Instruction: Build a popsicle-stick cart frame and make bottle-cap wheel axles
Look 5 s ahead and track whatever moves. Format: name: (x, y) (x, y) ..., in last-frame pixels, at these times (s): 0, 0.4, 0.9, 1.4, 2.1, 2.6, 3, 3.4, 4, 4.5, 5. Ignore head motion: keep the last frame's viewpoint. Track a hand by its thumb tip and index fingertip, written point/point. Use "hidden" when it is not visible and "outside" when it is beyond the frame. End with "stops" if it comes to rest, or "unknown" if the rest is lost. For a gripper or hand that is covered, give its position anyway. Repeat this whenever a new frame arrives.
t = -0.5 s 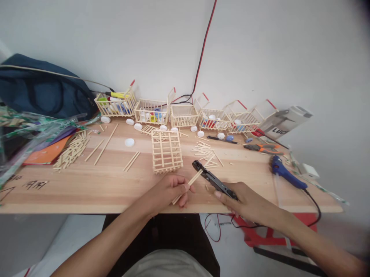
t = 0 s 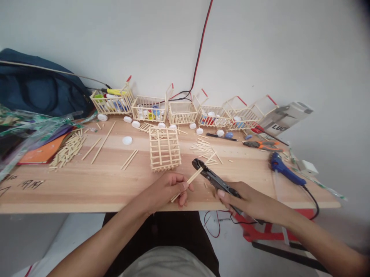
black cutting pliers: (219, 183) (220, 184) (220, 184) (218, 184) (215, 181) (214, 181) (213, 181) (212, 180) (211, 177) (212, 177) (210, 174)
right hand: (217, 192)/(221, 202) (218, 193)/(227, 203) (218, 194)/(223, 203) (214, 193)/(216, 200) (210, 189)/(213, 198) (210, 189)/(215, 198) (209, 189)/(218, 198) (208, 190)/(220, 197) (208, 186)/(219, 194) (209, 187)/(215, 194) (208, 184)/(213, 190)

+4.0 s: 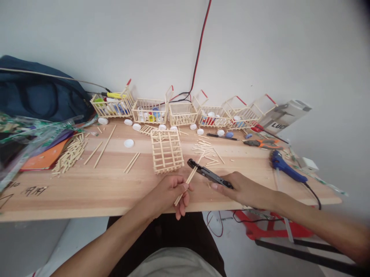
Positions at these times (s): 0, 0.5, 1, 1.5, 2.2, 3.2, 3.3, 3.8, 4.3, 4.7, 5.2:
black cutting pliers: (214, 177) (215, 177) (212, 174) (252, 155) (246, 160) (250, 168) stops
thin wooden stick: (186, 185) (187, 184) (186, 184) (187, 183) (190, 185) (196, 139) (192, 127) (190, 124) (200, 124) (201, 124) (192, 127)
thin wooden stick: (187, 186) (188, 186) (188, 185) (189, 185) (191, 187) (197, 141) (193, 129) (191, 126) (201, 125) (202, 125) (193, 129)
left hand: (196, 184)/(192, 190) (198, 185)/(193, 191) (198, 183)/(192, 189) (197, 182)/(191, 190) (198, 188)/(193, 196) (184, 159)/(182, 173) (179, 147)/(177, 162) (173, 134)/(167, 146) (135, 130)/(132, 130) (131, 142)/(129, 141) (142, 123)/(143, 123)
right hand: (212, 187)/(223, 194) (213, 187)/(218, 194) (211, 185)/(216, 190) (248, 160)/(257, 164) (240, 166)/(252, 154) (193, 143)/(189, 148) (191, 128)/(188, 133) (191, 124)/(187, 127) (204, 118)/(204, 122) (204, 119)/(204, 123) (196, 123)/(195, 127)

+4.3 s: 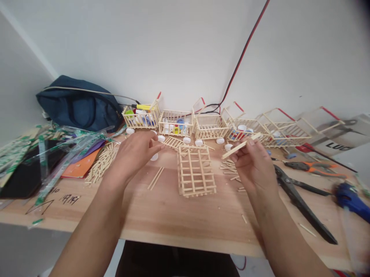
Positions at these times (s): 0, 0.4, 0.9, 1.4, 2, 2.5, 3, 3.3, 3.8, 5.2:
thin wooden stick: (241, 145) (243, 145) (231, 149) (219, 153) (202, 154) (198, 155) (199, 156) (199, 156) (198, 155) (199, 167)
thin wooden stick: (242, 147) (244, 147) (232, 151) (220, 155) (202, 157) (198, 159) (199, 158) (199, 158) (198, 159) (199, 170)
left hand: (163, 145)/(160, 145) (156, 155)/(153, 153) (171, 138)/(171, 138) (202, 159)/(201, 156) (187, 155)/(184, 160) (183, 158)/(183, 156) (182, 159)/(180, 158) (182, 159)/(180, 158) (181, 148)/(182, 154) (183, 167)/(180, 165)
right hand: (248, 139)/(246, 143) (249, 140)/(245, 144) (237, 145)/(234, 148) (218, 154)/(215, 154) (214, 152)/(213, 157) (213, 155)/(213, 158) (216, 154)/(219, 166) (218, 154)/(219, 169) (218, 157)/(221, 171) (219, 168)/(226, 184)

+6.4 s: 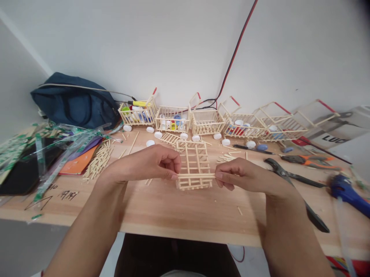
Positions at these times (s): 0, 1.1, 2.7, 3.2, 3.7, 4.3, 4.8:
thin wooden stick: (196, 175) (201, 153) (166, 142) (110, 174) stops
thin wooden stick: (196, 177) (200, 157) (225, 142) (236, 136) (203, 158) (162, 134) (168, 138)
left hand: (179, 179)/(176, 176) (193, 150)/(192, 151) (145, 132)/(144, 128) (118, 155)/(116, 158) (175, 154)/(176, 140) (160, 120)/(160, 130) (166, 126)/(166, 134)
right hand: (216, 176)/(225, 189) (210, 158)/(210, 164) (227, 153)/(221, 159) (235, 148)/(230, 150) (203, 161)/(202, 169) (279, 101)/(277, 98) (277, 99)/(277, 97)

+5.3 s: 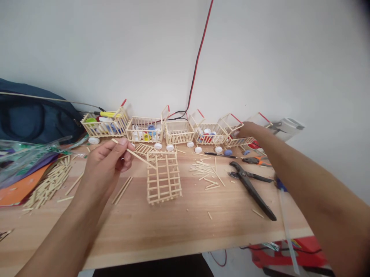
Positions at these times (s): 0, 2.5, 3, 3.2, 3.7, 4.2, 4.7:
thin wooden stick: (134, 154) (135, 152) (135, 153) (135, 152) (132, 152) (134, 154) (130, 166)
red bottle cap: hidden hidden hidden (237, 134) (248, 131) (230, 163) (205, 164)
left hand: (131, 141)/(132, 149) (134, 141)/(134, 148) (134, 141)/(134, 148) (133, 141)/(133, 148) (131, 141)/(131, 147) (130, 141)/(132, 150) (125, 139)/(126, 157)

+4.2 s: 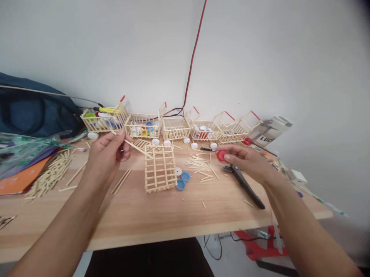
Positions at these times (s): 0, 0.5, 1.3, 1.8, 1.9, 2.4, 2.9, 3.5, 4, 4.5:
thin wooden stick: (132, 145) (128, 155) (172, 222) (189, 234) (189, 236) (192, 245) (197, 262) (190, 258) (191, 264) (191, 267)
red bottle cap: (221, 155) (198, 156) (195, 183) (190, 209) (191, 209) (181, 227) (170, 254) (170, 252) (174, 267) (173, 271)
left hand: (128, 133)/(130, 141) (123, 129)/(124, 147) (170, 193)/(175, 204) (193, 217)/(197, 199) (193, 219)/(196, 200) (184, 235)/(183, 218) (165, 253)/(175, 247) (172, 267)/(176, 240) outside/(180, 251) outside/(180, 254)
right hand: (222, 156)/(215, 150) (200, 156)/(196, 149) (195, 178)/(189, 174) (193, 205)/(190, 187) (196, 209)/(192, 190) (198, 252)/(192, 259) outside/(197, 269) (196, 268)/(186, 263) (197, 276)/(189, 274) (195, 276)/outside

